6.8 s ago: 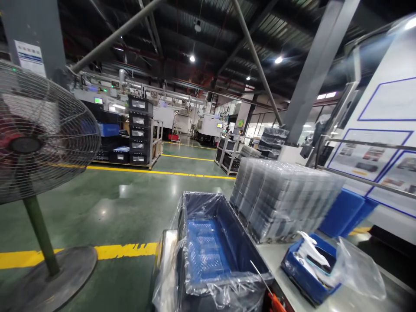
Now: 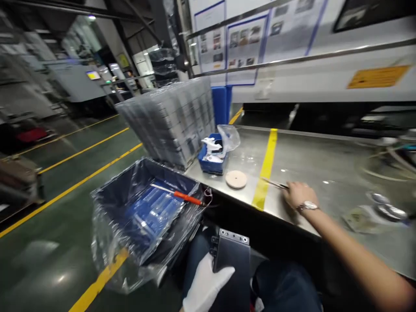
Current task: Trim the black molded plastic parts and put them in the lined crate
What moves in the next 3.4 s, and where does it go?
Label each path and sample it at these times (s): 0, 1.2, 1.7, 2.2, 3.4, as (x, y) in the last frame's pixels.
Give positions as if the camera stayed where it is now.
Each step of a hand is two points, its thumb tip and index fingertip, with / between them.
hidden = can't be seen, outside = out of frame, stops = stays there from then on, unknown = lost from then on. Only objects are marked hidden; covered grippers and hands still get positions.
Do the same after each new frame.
black molded plastic part: (232, 267) (221, 277) (220, 276) (219, 274) hidden
trimming knife with pale handle: (276, 184) (259, 284) (283, 310) outside (259, 275)
left hand: (232, 271)/(230, 254) (212, 253)/(218, 245) unknown
right hand: (277, 189)/(281, 188) (265, 291)/(258, 281) (282, 311)/(275, 308) outside (246, 270)/(250, 282)

